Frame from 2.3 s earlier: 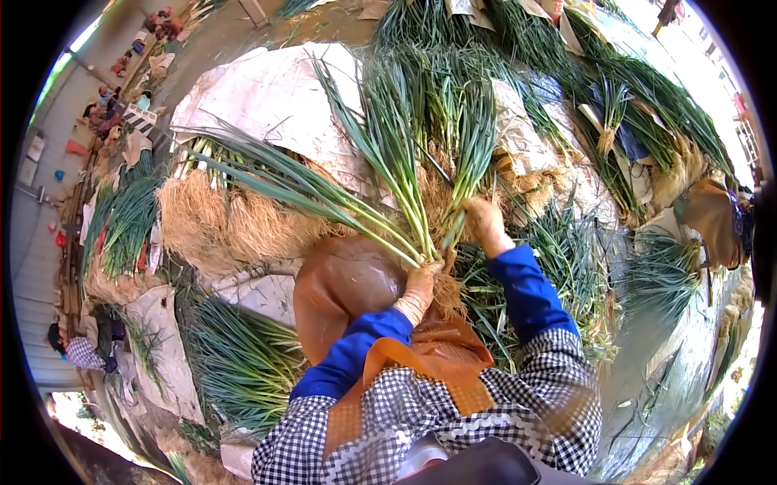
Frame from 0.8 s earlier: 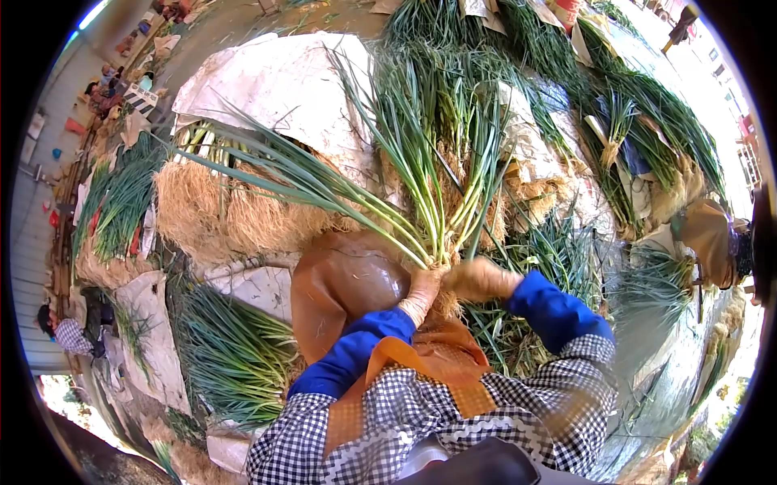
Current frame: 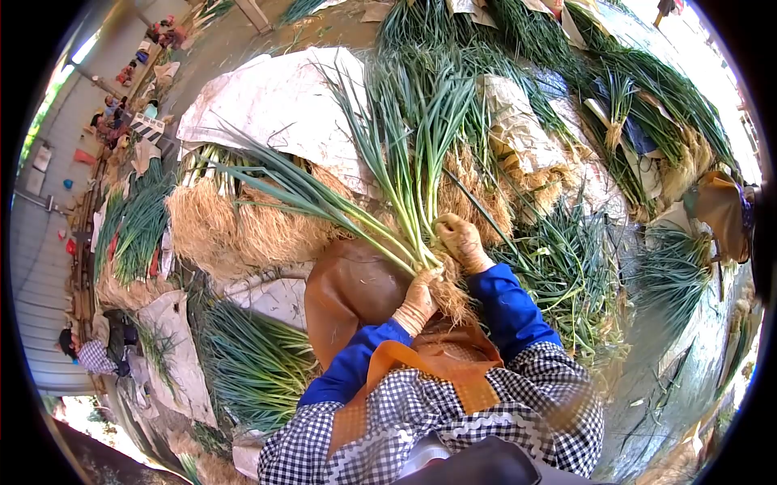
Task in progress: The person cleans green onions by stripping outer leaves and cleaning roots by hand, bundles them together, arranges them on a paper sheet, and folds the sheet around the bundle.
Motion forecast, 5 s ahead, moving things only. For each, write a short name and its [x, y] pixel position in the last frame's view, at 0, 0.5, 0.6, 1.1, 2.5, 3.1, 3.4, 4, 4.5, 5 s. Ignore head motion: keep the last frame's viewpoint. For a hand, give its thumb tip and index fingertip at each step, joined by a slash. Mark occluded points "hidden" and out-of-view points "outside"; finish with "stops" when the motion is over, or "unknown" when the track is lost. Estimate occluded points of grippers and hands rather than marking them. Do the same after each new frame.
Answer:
left hand: [436, 269]/[439, 262] [441, 275]/[446, 265] [442, 273]/[448, 267] [442, 272]/[440, 263] [429, 268]/[434, 260] [438, 267]/[440, 258] [435, 267]/[435, 260] [433, 264]/[436, 257] [424, 269]/[430, 262] [419, 271]/[428, 261]
right hand: [441, 224]/[439, 221] [445, 209]/[451, 221] [448, 212]/[455, 224] [449, 196]/[453, 189] [488, 283]/[491, 297] [450, 263]/[449, 256] [505, 305]/[510, 302] [480, 322]/[479, 316] [434, 240]/[440, 232] [481, 218]/[473, 228]

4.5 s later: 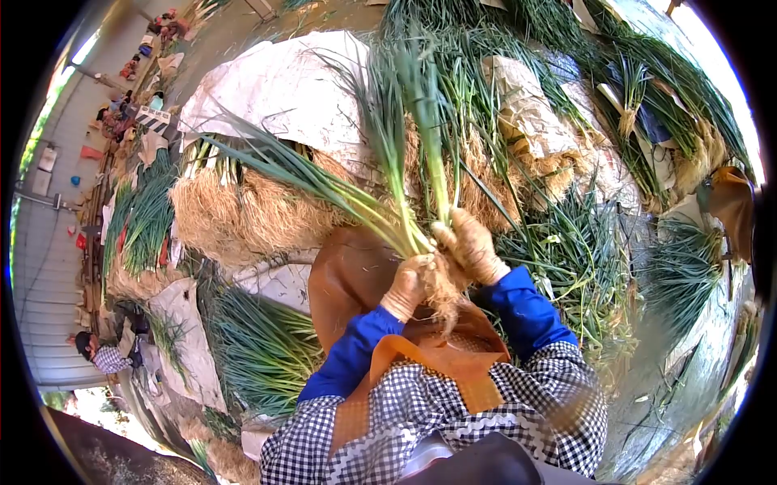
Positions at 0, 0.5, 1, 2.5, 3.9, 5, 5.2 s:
bunch of green onions: [398, 196] [408, 201] [413, 201] [396, 204] [154, 197] [104, 339] [111, 366]
left hand: [429, 258]/[436, 250] [425, 259]/[434, 249] [436, 256]/[442, 251] [412, 273]/[423, 255] [90, 414]/[59, 358] unknown
right hand: [440, 228]/[446, 219] [489, 205]/[481, 215] [461, 226]/[459, 229] [538, 136]/[534, 136] [193, 267]/[166, 269] [366, 245]/[367, 249] [462, 191]/[459, 190]

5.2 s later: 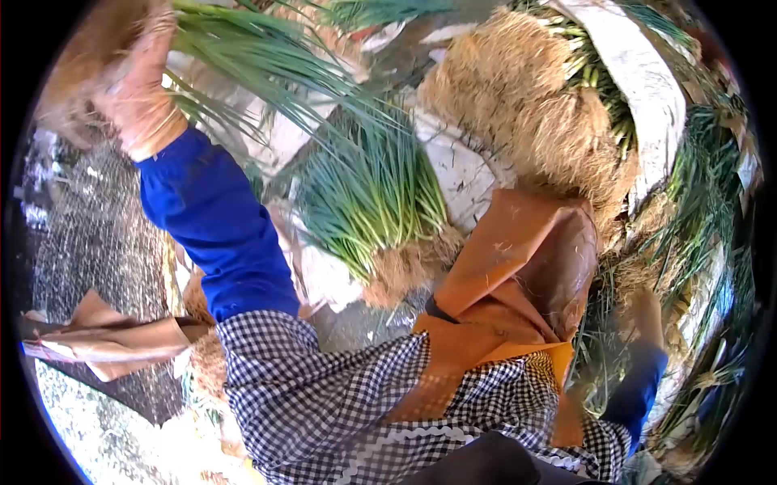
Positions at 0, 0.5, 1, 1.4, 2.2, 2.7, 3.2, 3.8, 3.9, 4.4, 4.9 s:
bunch of green onions: [218, 42] [366, 199] [350, 222] [362, 202] hidden hidden hidden hidden hidden hidden hidden
left hand: [136, 63]/[155, 30] [387, 220]/[390, 216] [370, 244]/[371, 240] [396, 242]/[398, 234] [426, 212]/[431, 204] [630, 260]/[633, 256] [622, 291]/[623, 294] [628, 331]/[629, 331] [629, 330]/[629, 333] [615, 327]/[620, 319] [614, 324]/[614, 324]
right hand: [638, 286]/[636, 281] [627, 378]/[631, 374] [601, 399]/[608, 395] [613, 318]/[619, 305] [670, 303]/[670, 301] [655, 312]/[658, 310] [631, 349]/[627, 352] [657, 325]/[653, 326] [658, 328]/[650, 328] [645, 311]/[636, 310] [629, 335]/[628, 334]

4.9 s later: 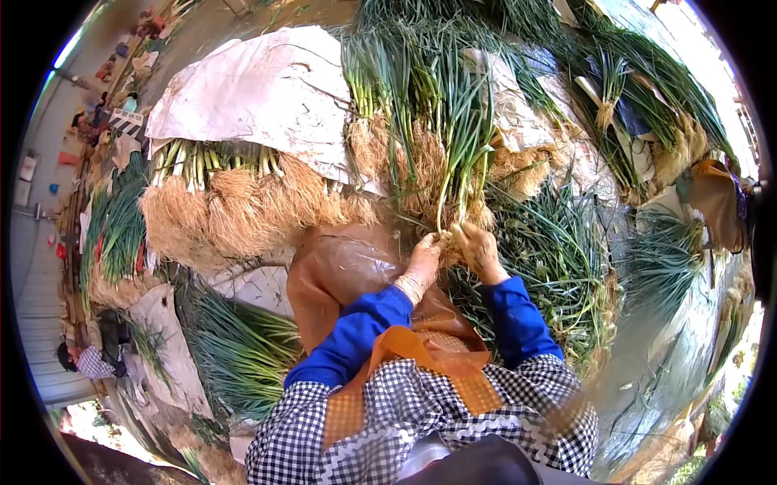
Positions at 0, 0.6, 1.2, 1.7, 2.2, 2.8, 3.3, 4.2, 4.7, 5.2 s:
bunch of green onions: [458, 172] [450, 165] [456, 176] [453, 178] [417, 157] [435, 179] [433, 186] [437, 183] [438, 179] [421, 167]
left hand: [445, 238]/[449, 235] [437, 244]/[433, 238] [443, 240]/[441, 239] [435, 250]/[440, 247] [416, 218]/[422, 212] [448, 242]/[440, 231] [433, 252]/[437, 242] [430, 246]/[438, 241] [428, 241]/[435, 231] [416, 227]/[421, 211]
right hand: [460, 232]/[461, 230] [459, 167]/[460, 175] [526, 260]/[533, 268] [436, 243]/[443, 243] [475, 184]/[479, 182] [450, 191]/[453, 193] [509, 264]/[508, 268] [436, 261]/[436, 245] [479, 269]/[478, 255] [449, 264]/[449, 267]

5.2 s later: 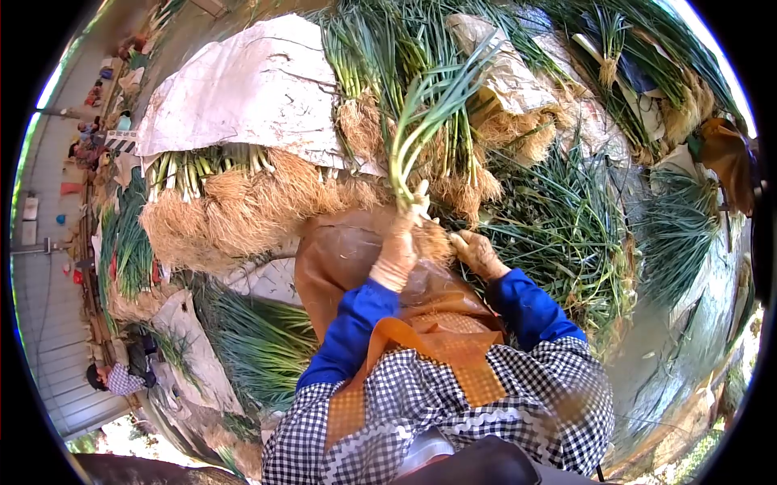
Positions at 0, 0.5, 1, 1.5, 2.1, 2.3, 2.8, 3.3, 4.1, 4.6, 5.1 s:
bunch of green onions: [413, 143] [413, 135] [428, 142] [438, 150] [431, 145] [430, 143] [435, 140] [444, 144] [439, 145] [397, 135] [432, 154]
left hand: [415, 207]/[420, 189] [424, 209]/[427, 206] [471, 215]/[460, 210] [457, 215]/[452, 217] [444, 210]/[443, 211] [446, 213]/[444, 210] [450, 207]/[444, 204] [445, 207]/[439, 207] [429, 206]/[438, 205] [402, 213]/[413, 198] [454, 234]/[452, 226]
right hand: [457, 241]/[457, 243] [471, 157]/[479, 154] [482, 172]/[477, 177] [478, 165]/[478, 166] [519, 248]/[524, 245] [465, 171]/[465, 169] [466, 172]/[471, 179] [465, 214]/[471, 217] [485, 275]/[489, 275] [464, 181]/[463, 176] [460, 156]/[467, 158]

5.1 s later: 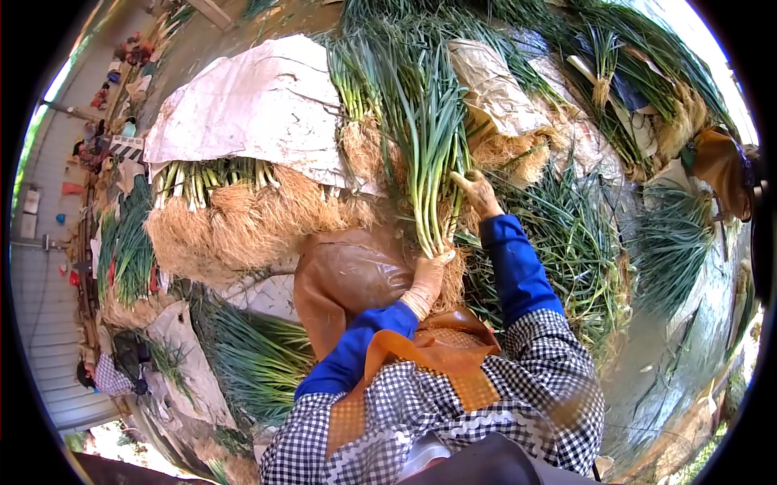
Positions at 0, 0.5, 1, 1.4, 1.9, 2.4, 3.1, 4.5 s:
left hand: [451, 252]/[448, 245] [452, 256]/[451, 246] [443, 251]/[443, 241] [451, 255]/[448, 246] [445, 252]/[444, 241] [436, 250]/[446, 246] [446, 257]/[441, 243] [441, 236]/[445, 237]
right hand: [457, 178]/[463, 179] [468, 198]/[480, 192] [490, 306]/[498, 306] [452, 187]/[457, 166] [475, 226]/[476, 239] [456, 193]/[443, 192] [444, 234]/[450, 233] [454, 244]/[455, 237]

